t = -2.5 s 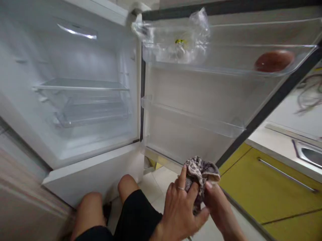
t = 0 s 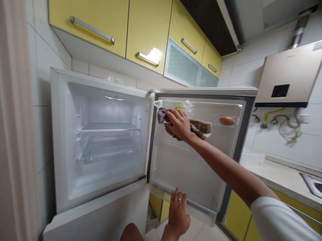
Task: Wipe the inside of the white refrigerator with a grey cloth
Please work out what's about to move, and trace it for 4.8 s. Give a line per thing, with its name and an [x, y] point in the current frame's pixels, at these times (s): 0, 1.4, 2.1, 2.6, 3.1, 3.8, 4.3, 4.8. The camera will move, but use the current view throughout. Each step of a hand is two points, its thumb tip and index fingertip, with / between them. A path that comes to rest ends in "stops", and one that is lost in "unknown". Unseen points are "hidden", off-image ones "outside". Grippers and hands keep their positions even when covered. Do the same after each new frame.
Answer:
grey patterned cloth: [185, 126] [262, 145] [224, 156] [175, 143] [153, 142] [154, 169] [156, 167] [209, 186]
white refrigerator door: [196, 151] [193, 148] [195, 148] [198, 151] [200, 148] [201, 144] [201, 142] [201, 138]
left hand: [191, 218]/[186, 196] [184, 218]/[183, 197] [183, 219]/[183, 198] [186, 220]/[184, 199] [186, 223]/[183, 200] stops
right hand: [167, 123]/[164, 114] [262, 132]/[270, 128] [225, 136]/[227, 135] [177, 123]/[180, 123] [154, 126]/[154, 122] [155, 157]/[155, 154] [161, 155]/[163, 153] [214, 175]/[215, 172]

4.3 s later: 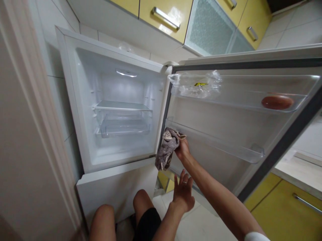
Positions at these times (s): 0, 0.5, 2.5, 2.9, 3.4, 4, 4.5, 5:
grey patterned cloth: [168, 147] [225, 172] [230, 239] outside [206, 228] [170, 210] [158, 198] [147, 157]
white refrigerator door: [221, 127] [222, 122] [219, 121] [219, 121] [219, 121] [219, 121] [219, 121] [205, 131]
left hand: [194, 199]/[192, 177] [195, 198]/[193, 178] [198, 203]/[193, 196] [186, 210]/[182, 206] [178, 218]/[178, 216] [159, 199]/[158, 184] [165, 191]/[159, 183] [148, 157]/[138, 148]
right hand: [174, 136]/[176, 134] [235, 162]/[235, 160] [239, 237]/[239, 226] outside/[216, 238] unknown

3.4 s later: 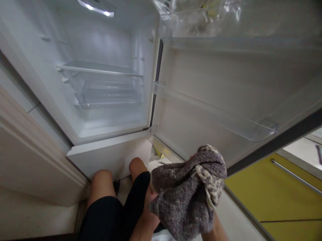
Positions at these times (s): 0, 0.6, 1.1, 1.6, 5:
grey patterned cloth: [190, 191] [156, 180] [145, 168] [137, 130] [126, 123]
white refrigerator door: [221, 90] [221, 90] [221, 90] [204, 102] [193, 86]
left hand: [164, 184]/[165, 181] [142, 172]/[145, 156] [151, 163]/[148, 154] [138, 130]/[126, 121] [126, 119]/[117, 113]

